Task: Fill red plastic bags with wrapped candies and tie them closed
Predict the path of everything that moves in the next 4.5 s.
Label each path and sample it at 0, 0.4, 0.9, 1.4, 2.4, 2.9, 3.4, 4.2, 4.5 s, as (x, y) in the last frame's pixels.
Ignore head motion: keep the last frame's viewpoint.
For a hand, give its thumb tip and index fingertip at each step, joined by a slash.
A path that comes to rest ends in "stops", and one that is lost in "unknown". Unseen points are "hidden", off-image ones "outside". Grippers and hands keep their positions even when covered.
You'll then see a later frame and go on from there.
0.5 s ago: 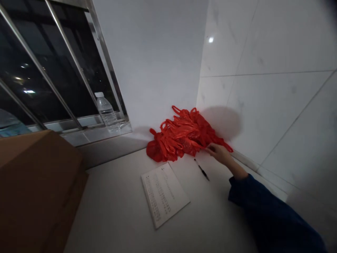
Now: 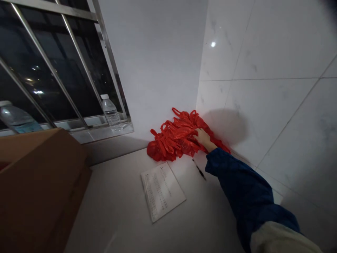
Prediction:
red plastic bag: (190, 140) (183, 145) (146, 188) (144, 181) (149, 180) (140, 192) (151, 180) (157, 192) (156, 195)
right hand: (195, 134)/(195, 131) (190, 130)/(190, 127) (157, 168)/(157, 169) (172, 170)/(173, 171) (185, 167)/(186, 169) (156, 189)/(161, 192) (163, 181)/(166, 183) (176, 205)/(167, 175) (163, 175)/(169, 175)

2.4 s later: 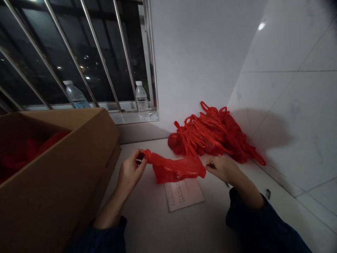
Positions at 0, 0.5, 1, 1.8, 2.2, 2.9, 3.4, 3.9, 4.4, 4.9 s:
red plastic bag: (176, 169) (169, 179) (175, 169) (179, 181) (178, 184) (180, 181) (182, 183) (182, 185) stops
left hand: (148, 157)/(149, 155) (161, 173)/(167, 182) (175, 178)/(174, 169) (171, 190)/(166, 168) (172, 173)/(168, 169) (171, 193)/(167, 169) (171, 188)/(170, 169) (170, 187)/(173, 176) (172, 177)/(174, 175) (178, 173)/(176, 166)
right hand: (208, 164)/(209, 167) (176, 178)/(181, 182) (183, 172)/(185, 174) (193, 198)/(186, 166) (183, 166)/(189, 167) (189, 169)/(194, 169) (194, 184)/(188, 171) (190, 173)/(187, 176) (187, 176)/(187, 173) (183, 165)/(184, 170)

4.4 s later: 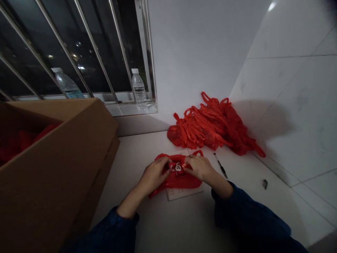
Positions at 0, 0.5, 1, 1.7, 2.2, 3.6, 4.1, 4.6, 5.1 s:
red wrapped candy with white lettering: hidden hidden hidden hidden hidden (172, 168) (174, 159) (178, 165) (179, 165)
left hand: (170, 169)/(173, 167) (176, 165)/(174, 158) (173, 162)/(171, 167) (176, 164)/(174, 169) (174, 162)/(172, 168) (163, 176)/(166, 173) (173, 164)/(171, 171) (182, 172)/(179, 179) (183, 172)/(184, 174)
right hand: (186, 168)/(186, 165) (181, 157)/(182, 162) (184, 155)/(185, 161) (181, 159)/(186, 166) (185, 151)/(179, 161) (173, 171)/(172, 167) (178, 158)/(175, 166) (180, 156)/(182, 165) (181, 155)/(182, 163)

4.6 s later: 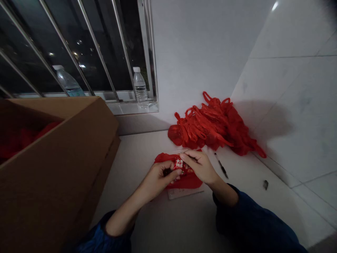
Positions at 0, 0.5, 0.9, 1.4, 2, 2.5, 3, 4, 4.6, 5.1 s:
red wrapped candy with white lettering: (179, 164) (180, 165) (179, 162) (180, 166) (182, 168) (177, 157) (176, 158) (176, 162) (176, 166) (177, 168)
left hand: (183, 171)/(180, 178) (183, 171)/(184, 174) (178, 168)/(180, 174) (180, 167)/(175, 176) (181, 168)/(180, 178) (177, 161)/(171, 167) (175, 163)/(175, 155) (176, 166)/(175, 165) (174, 163)/(171, 168) (171, 164)/(172, 167)
right hand: (181, 156)/(183, 165) (182, 155)/(183, 163) (184, 158)/(175, 151) (182, 157)/(186, 163) (183, 156)/(190, 164) (186, 156)/(186, 150) (182, 163)/(180, 157) (184, 160)/(183, 161) (183, 164)/(183, 166) (185, 164)/(186, 166)

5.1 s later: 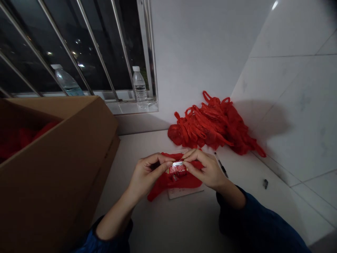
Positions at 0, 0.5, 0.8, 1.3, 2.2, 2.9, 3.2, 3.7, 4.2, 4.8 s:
red plastic bag: (180, 179) (180, 179) (180, 179) (180, 179) (180, 179) (180, 179) (180, 179) (178, 173) (204, 175) hidden
red wrapped candy with white lettering: (177, 167) (174, 164) (174, 162) (173, 173) (173, 173) (173, 173) (173, 173) (173, 173) hidden hidden
left hand: (171, 164)/(172, 167) (170, 160)/(172, 161) (165, 159)/(169, 154) (166, 167)/(169, 164) (173, 162)/(172, 167) (169, 159)/(171, 162) (164, 161)/(165, 161) (157, 189)/(152, 190) (145, 140)/(141, 130) (172, 136)/(166, 135)
right hand: (186, 164)/(187, 166) (182, 161)/(183, 164) (181, 160)/(181, 162) (180, 161)/(177, 160) (175, 169)/(177, 166) (178, 163)/(176, 162) (190, 156)/(186, 154) (200, 156)/(206, 159) (228, 126)/(226, 132) (199, 133)/(197, 128)

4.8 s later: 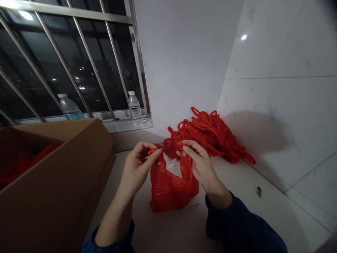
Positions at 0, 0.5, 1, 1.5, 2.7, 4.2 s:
red plastic bag: (173, 189) (170, 189) (171, 189) (166, 190) (173, 181) (169, 189)
left hand: (161, 151)/(156, 151) (176, 170)/(168, 145) (170, 165)/(171, 159) (169, 163)/(173, 154) (179, 177)/(175, 156) (170, 184)/(169, 170)
right hand: (185, 147)/(183, 143) (175, 158)/(168, 152) (183, 154)/(179, 143) (179, 164)/(171, 162) (174, 157)/(175, 159) (168, 197)/(169, 175)

